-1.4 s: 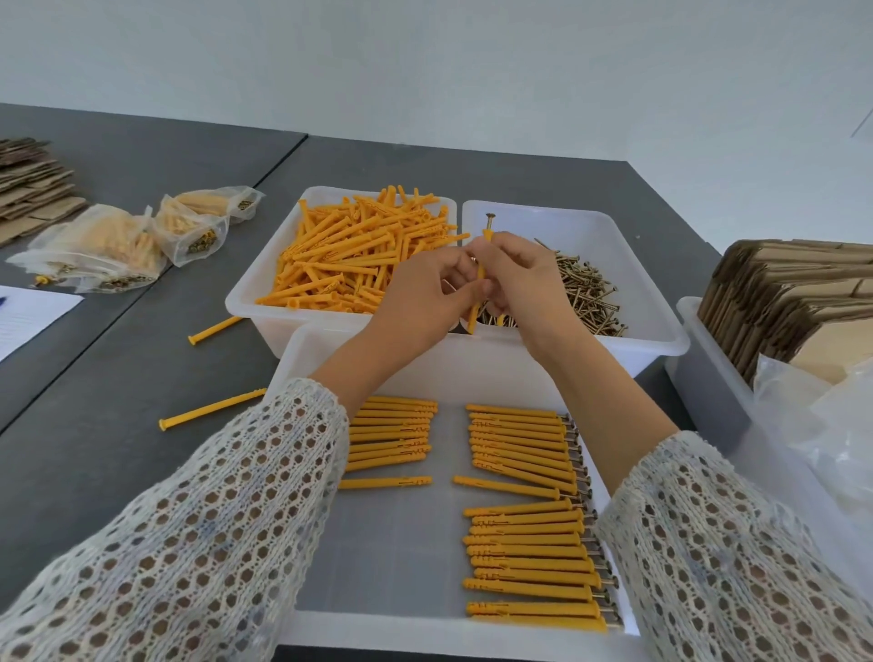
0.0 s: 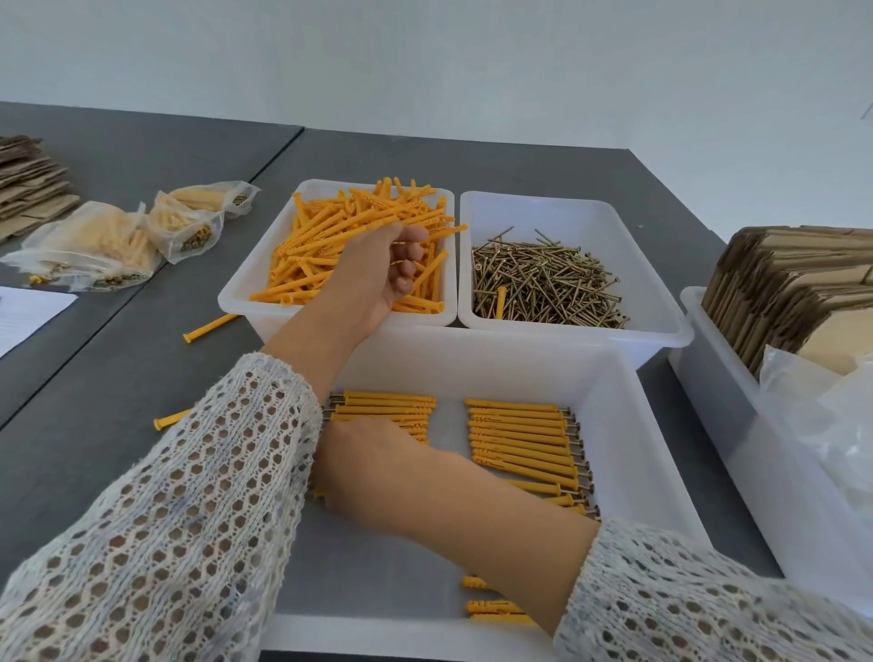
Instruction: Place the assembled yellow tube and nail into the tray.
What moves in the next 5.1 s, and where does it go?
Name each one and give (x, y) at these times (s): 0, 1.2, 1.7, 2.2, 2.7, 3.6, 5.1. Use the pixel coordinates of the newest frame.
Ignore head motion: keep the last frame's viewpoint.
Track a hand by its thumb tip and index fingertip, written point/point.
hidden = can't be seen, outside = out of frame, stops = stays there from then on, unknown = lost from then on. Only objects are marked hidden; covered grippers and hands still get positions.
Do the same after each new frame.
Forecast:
yellow tube with nail inserted: (319, 493) (382, 468) stops
yellow plastic tube: (501, 303) hidden hidden hidden (514, 259) (510, 249) hidden
yellow plastic tube: hidden hidden hidden (443, 268) (456, 257) (453, 261) (446, 251)
left hand: (402, 233)/(428, 238) (429, 255)/(446, 255) (433, 278)/(424, 268) (433, 269)/(432, 280) (448, 255)/(446, 266) (440, 255)/(442, 271) (435, 246)/(434, 267)
right hand: (336, 460)/(346, 466) (498, 265)/(491, 273) (480, 298)/(495, 288) (488, 298)/(495, 323) (516, 263)/(513, 260) (510, 241)/(500, 247) (532, 282)/(523, 296)

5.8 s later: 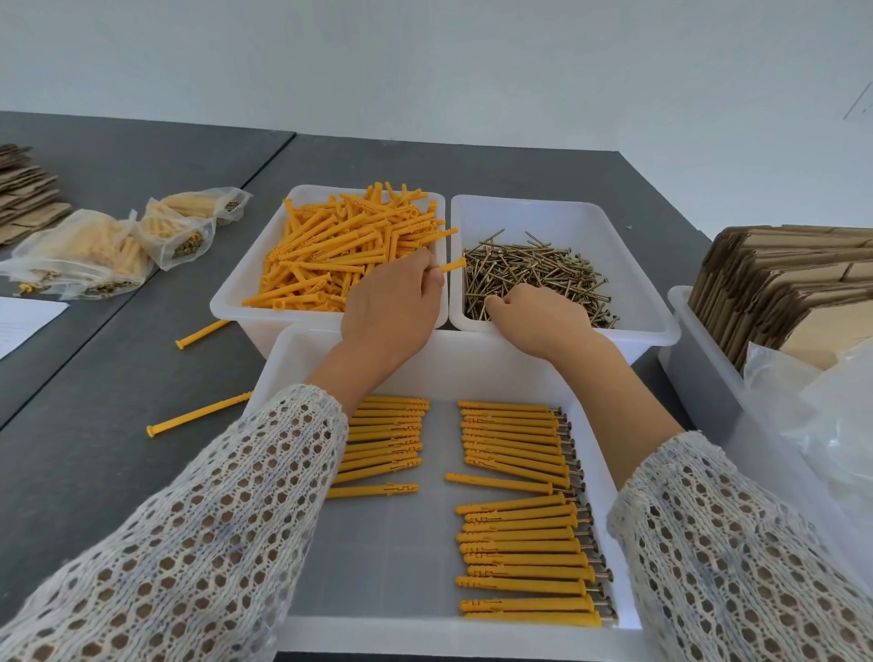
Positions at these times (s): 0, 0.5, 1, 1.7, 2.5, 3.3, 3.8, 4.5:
yellow plastic tube: (445, 268) (445, 270) (447, 269) (449, 278) (453, 277) (451, 284) (459, 285) (452, 272)
left hand: (429, 264)/(430, 281) (432, 265)/(431, 281) (434, 265)/(434, 279) (447, 271)/(447, 286) (448, 271)/(450, 286) (449, 277)/(451, 288) (445, 276)/(446, 298) (457, 271)/(458, 303)
right hand: (496, 293)/(517, 325) (496, 234)/(515, 302) (505, 245)/(514, 299) (473, 263)/(484, 286) (497, 261)/(508, 291) (494, 266)/(500, 290) (490, 261)/(499, 292) (472, 252)/(472, 259)

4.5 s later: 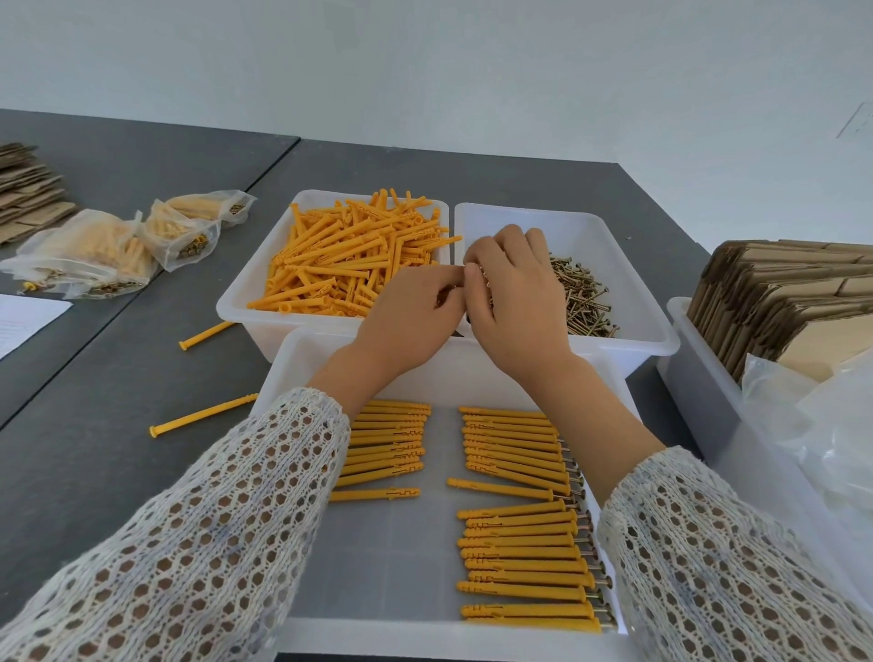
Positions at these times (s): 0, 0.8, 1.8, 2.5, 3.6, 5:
yellow plastic tube: (457, 279) (448, 262) (379, 436) (348, 466) (322, 481) (376, 481)
metal nail: hidden (467, 245) (339, 381) hidden hidden hidden
left hand: (462, 278)/(463, 310) (446, 250)/(439, 290) (395, 239)/(417, 238) (400, 239)/(423, 240) (405, 251)/(432, 253) (407, 296)/(417, 306)
right hand: (477, 260)/(477, 267) (444, 264)/(455, 282) (343, 415)/(376, 426) (353, 478)/(365, 456) (337, 470)/(336, 456) (553, 321)/(554, 330)

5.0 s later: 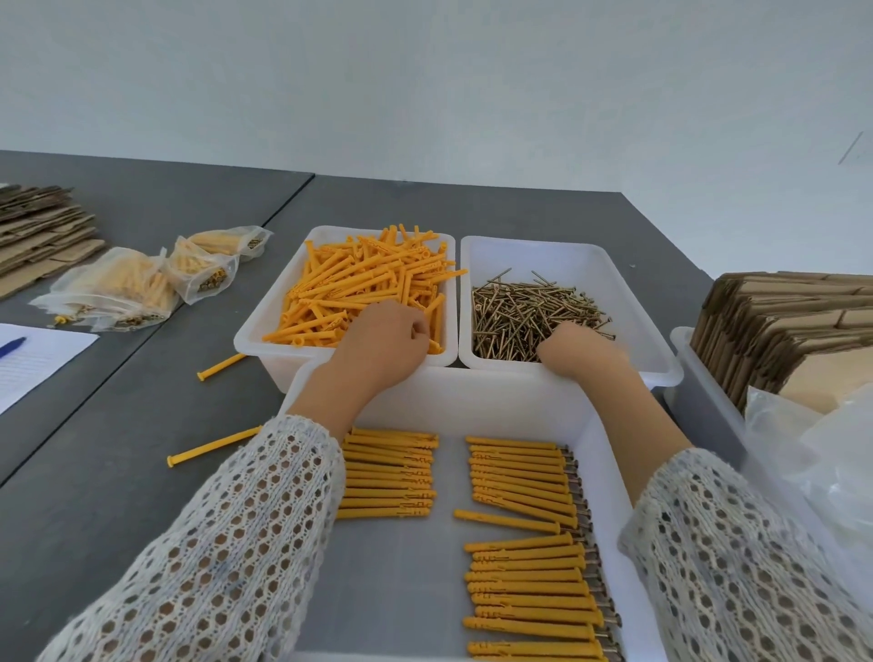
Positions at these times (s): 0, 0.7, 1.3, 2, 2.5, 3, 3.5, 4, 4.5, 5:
yellow plastic tube: hidden (447, 314) (448, 318) (450, 320) (451, 295) (470, 313) (468, 309) (478, 292) (458, 314) (326, 551)
metal nail: hidden hidden hidden (594, 296) (581, 295) (580, 298) (575, 300) (517, 274) (502, 261) hidden
left hand: (415, 328)/(424, 337) (452, 309)/(452, 314) (455, 314)/(455, 322) (459, 317)/(459, 322) (456, 290)/(456, 294) (473, 316)/(478, 309) (468, 310)/(476, 307) (467, 293)/(476, 291) (445, 270)/(470, 297) (415, 257)/(442, 271)
right hand: (557, 351)/(558, 361) (541, 344)/(556, 364) (531, 347)/(541, 353) (583, 289)/(584, 291) (582, 280)/(593, 283) (604, 281)/(601, 288) (617, 284)/(611, 294) (512, 268)/(507, 281) (467, 290)/(455, 312) (344, 548)/(372, 536)

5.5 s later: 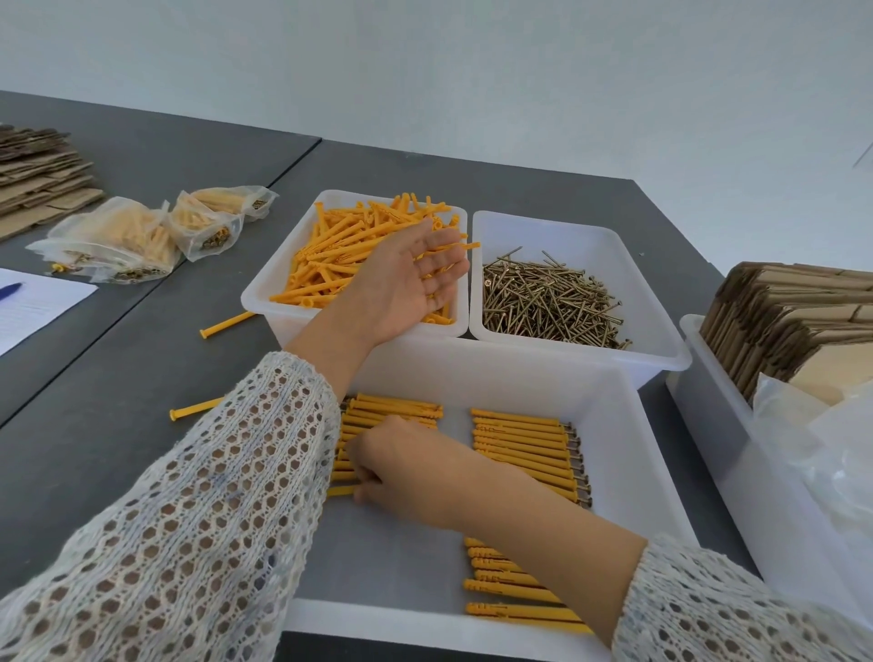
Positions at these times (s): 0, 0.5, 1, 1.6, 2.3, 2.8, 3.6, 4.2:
yellow plastic tube: (344, 490) (346, 482) (385, 485) stops
yellow plastic tube: hidden hidden hidden (435, 290) (451, 294) (477, 283) (478, 297) (468, 263)
metal nail: hidden hidden hidden hidden hidden hidden (568, 256) (474, 226)
left hand: (436, 225)/(460, 239) (443, 227)/(465, 240) (425, 278)/(428, 298) (423, 287)/(443, 275) (449, 254)/(441, 275) (479, 278)/(462, 288) (483, 294)/(482, 294) (476, 256)/(477, 253)
right hand: (363, 479)/(379, 475) (368, 475)/(382, 468) (472, 285)/(476, 311) (585, 327)/(592, 319) (579, 338)/(585, 334) (587, 274)/(582, 284) (566, 265)/(585, 250) (487, 267)/(480, 284)

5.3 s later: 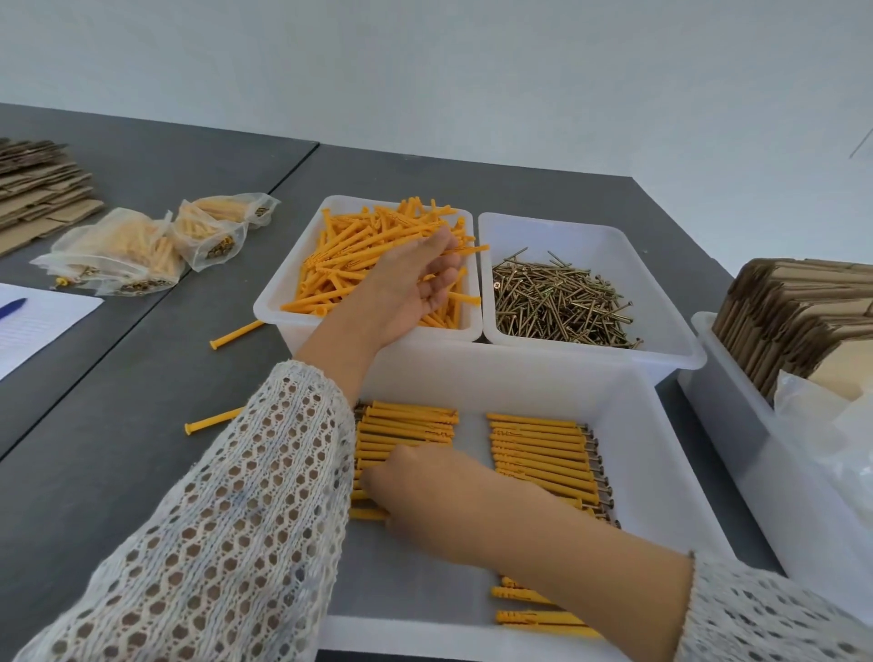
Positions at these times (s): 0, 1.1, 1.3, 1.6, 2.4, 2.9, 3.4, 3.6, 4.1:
yellow plastic tube: (367, 515) (403, 503) stops
yellow plastic tube: hidden hidden hidden hidden hidden hidden (467, 279) (475, 280) (493, 306)
left hand: (449, 231)/(460, 244) (436, 290)/(460, 299) (435, 278)/(456, 284) (438, 283)/(458, 290) (447, 291)/(459, 307) (447, 288)/(463, 300) (452, 293)/(464, 276) (462, 290)/(472, 281) (497, 270)/(497, 293)
right hand: (405, 487)/(396, 494) (569, 319)/(568, 326) (556, 320)/(563, 334) (542, 336)/(557, 340) (526, 338)/(553, 344) (549, 328)/(542, 337) (553, 260)/(544, 268) (547, 261)/(548, 260) (559, 261)/(579, 250)

